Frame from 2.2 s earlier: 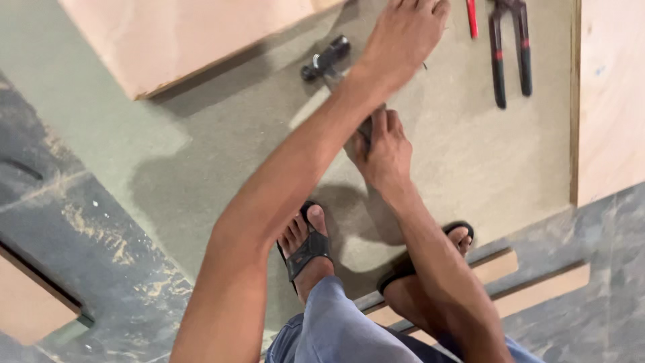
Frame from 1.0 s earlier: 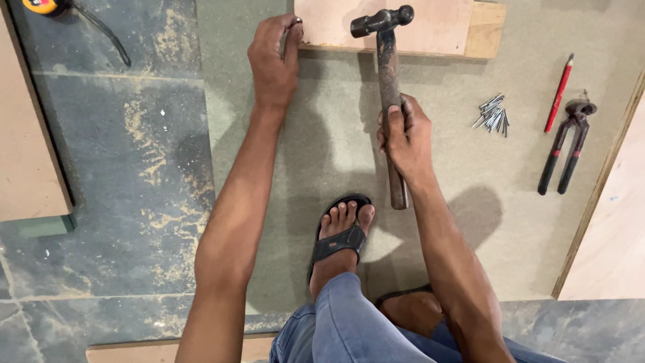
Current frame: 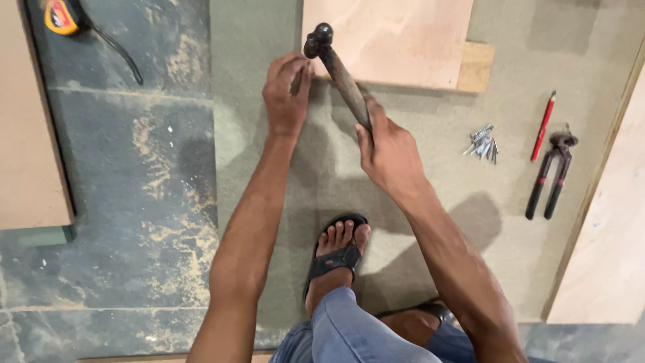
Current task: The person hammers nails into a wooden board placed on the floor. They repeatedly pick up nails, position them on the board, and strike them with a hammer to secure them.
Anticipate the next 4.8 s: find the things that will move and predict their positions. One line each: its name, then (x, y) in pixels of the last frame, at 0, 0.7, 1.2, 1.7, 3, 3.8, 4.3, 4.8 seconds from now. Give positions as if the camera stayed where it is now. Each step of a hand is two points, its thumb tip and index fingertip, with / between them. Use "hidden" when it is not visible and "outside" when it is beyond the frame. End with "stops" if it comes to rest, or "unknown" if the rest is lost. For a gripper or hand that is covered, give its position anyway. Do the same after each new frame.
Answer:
ball-peen hammer with wooden handle: (353, 99) (408, 110) (381, 106) (388, 113) (444, 160) (383, 116) (375, 116) (374, 117)
left hand: (309, 65)/(306, 59) (309, 68)/(306, 61) (307, 69)/(306, 59) (311, 77)/(308, 44) (310, 79)/(316, 39) (317, 107)/(336, 74) (363, 123)/(350, 83) (358, 120)/(349, 85)
right hand: (357, 125)/(367, 91) (382, 151)/(395, 138) (376, 128)/(390, 118) (382, 130)/(391, 123) (374, 157)/(374, 149) (372, 145)/(382, 125) (374, 160)/(387, 145) (369, 163)/(374, 153)

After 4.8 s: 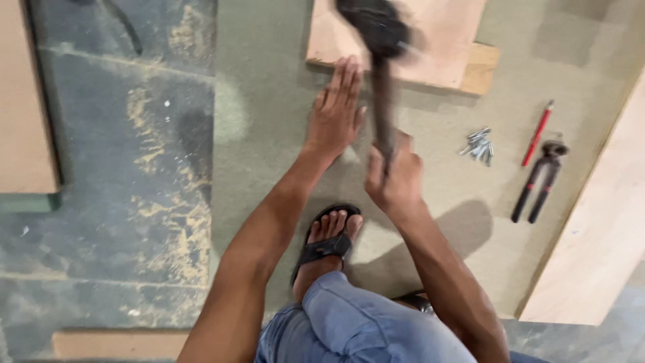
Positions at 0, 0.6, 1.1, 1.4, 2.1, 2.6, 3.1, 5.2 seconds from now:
ball-peen hammer with wooden handle: (383, 101) (350, 106) (357, 97) (407, 105) (360, 100) (384, 104) (378, 95) (381, 136)
left hand: (363, 105)/(357, 68) (361, 108)/(355, 69) (359, 110)/(354, 75) (360, 105)/(356, 68) (354, 101)/(355, 65) (317, 75)/(295, 49) (323, 64)/(315, 52) unknown
right hand: (374, 147)/(380, 137) (363, 137)/(376, 124) (362, 134)/(378, 120) (377, 148)/(389, 138) (359, 138)/(375, 124) (373, 126)/(388, 118) (382, 121)/(389, 121) (374, 148)/(389, 130)

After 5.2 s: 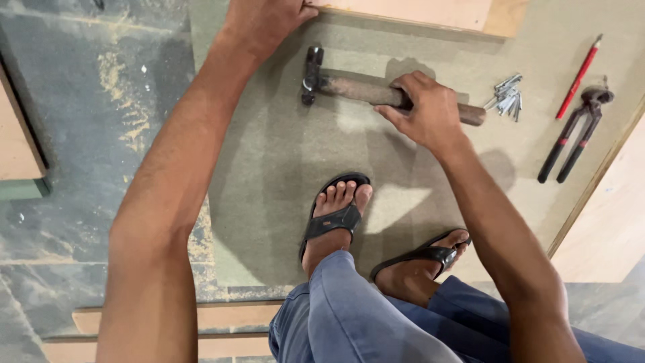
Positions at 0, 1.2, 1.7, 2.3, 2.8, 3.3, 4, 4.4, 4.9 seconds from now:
ball-peen hammer with wooden handle: (383, 96) (457, 139) (456, 133) (467, 140) (467, 140) (467, 140) (468, 131) (557, 113) (582, 75)
steel nail: hidden hidden hidden hidden hidden (485, 88) outside outside outside
right hand: (377, 109)/(396, 86) (427, 149)/(448, 133) (431, 144)/(452, 125) (485, 109)/(496, 96) (496, 104)/(498, 97) (483, 99)/(511, 76) (448, 135)/(461, 131) (524, 118)/(514, 128) (534, 100)/(552, 95)

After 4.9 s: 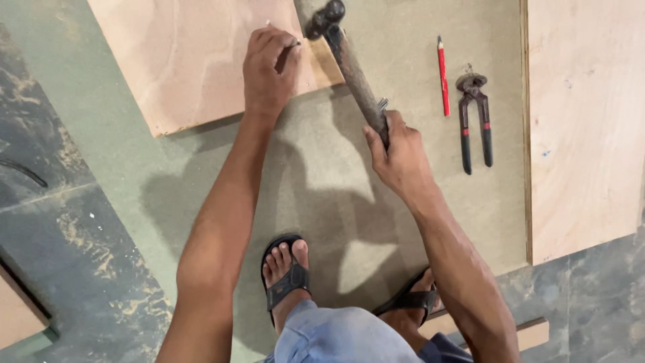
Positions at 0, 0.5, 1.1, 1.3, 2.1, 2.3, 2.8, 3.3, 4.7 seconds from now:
ball-peen hammer with wooden handle: (365, 96) (355, 82) (417, 63) (348, 94) (424, 119) (408, 116) (265, 119) (199, 147) (158, 137)
steel nail: (298, 43) (296, 42) (296, 42) (296, 43) (293, 60) stops
steel nail: hidden hidden hidden hidden hidden hidden (171, 138) (117, 138) (125, 119)
left hand: (295, 43)/(291, 39) (297, 43)/(293, 37) (295, 47)/(292, 44) (294, 49)/(291, 44) (358, 107)/(359, 101) (358, 114)/(358, 103) (198, 130)/(191, 123) (151, 131)/(148, 124) (155, 116)/(148, 111)
right hand: (366, 121)/(380, 110) (363, 112)/(381, 104) (379, 124)/(393, 115) (354, 122)/(370, 112) (407, 133)/(412, 143) (396, 132)/(401, 144) (287, 139)/(297, 144) (238, 161)/(249, 162) (217, 165)/(230, 149)

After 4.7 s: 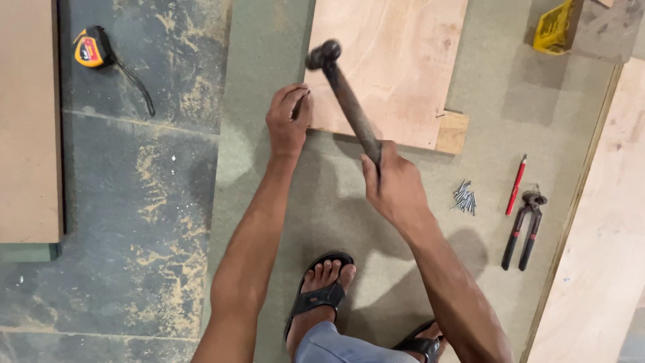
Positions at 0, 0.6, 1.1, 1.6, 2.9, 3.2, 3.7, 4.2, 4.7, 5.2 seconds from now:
ball-peen hammer with wooden handle: (358, 121) (433, 167) (404, 150) (515, 211) (442, 188) (423, 179) (473, 177) (504, 202) (508, 211) (485, 200)
steel nail: (307, 92) (310, 99) (324, 89) stops
left hand: (308, 100)/(306, 93) (308, 101)/(306, 95) (319, 111)/(312, 97) (455, 174)/(464, 171) (392, 129)/(392, 126) (390, 131)/(389, 128) (371, 137)/(383, 124) (435, 179)/(446, 172) (445, 182)/(455, 181) (407, 187)/(417, 181)
right hand: (366, 163)/(380, 156) (374, 178)/(380, 180) (395, 173)/(403, 174) (491, 222)/(484, 229) (434, 217)/(443, 214) (423, 209)/(436, 207) (446, 206)/(451, 207) (483, 211)/(479, 215) (490, 222)/(485, 229) (469, 211)/(463, 220)

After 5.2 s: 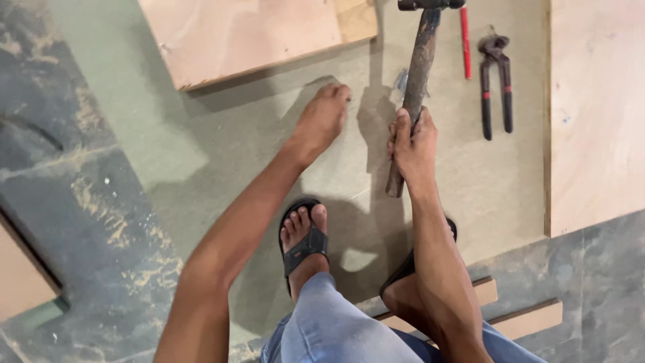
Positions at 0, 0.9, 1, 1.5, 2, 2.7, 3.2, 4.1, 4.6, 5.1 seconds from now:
ball-peen hammer with wooden handle: (415, 86) (355, 91) (357, 89) (360, 87) (358, 89) (334, 86) (301, 97) (293, 100) (300, 107) (436, 87)
steel nail: (348, 98) (284, 83) (276, 81) (235, 72) (230, 65) (222, 54) (231, 58) (234, 64) (230, 69) (224, 63)
left hand: (339, 107)/(347, 96) (237, 75)/(233, 74) (237, 77)/(232, 75) (237, 72)/(231, 79) (215, 62)/(208, 63) (215, 60)/(208, 53) (226, 62)/(190, 42) (227, 64)/(188, 40) (224, 61)/(183, 36) (377, 89)/(391, 79)
right hand: (400, 107)/(402, 119) (344, 103)/(353, 112) (346, 104)/(354, 113) (350, 102)/(355, 110) (346, 105)/(352, 114) (325, 114)/(333, 120) (300, 128)/(314, 125) (295, 139)/(308, 131) (301, 131)/(314, 122) (415, 109)/(413, 118)

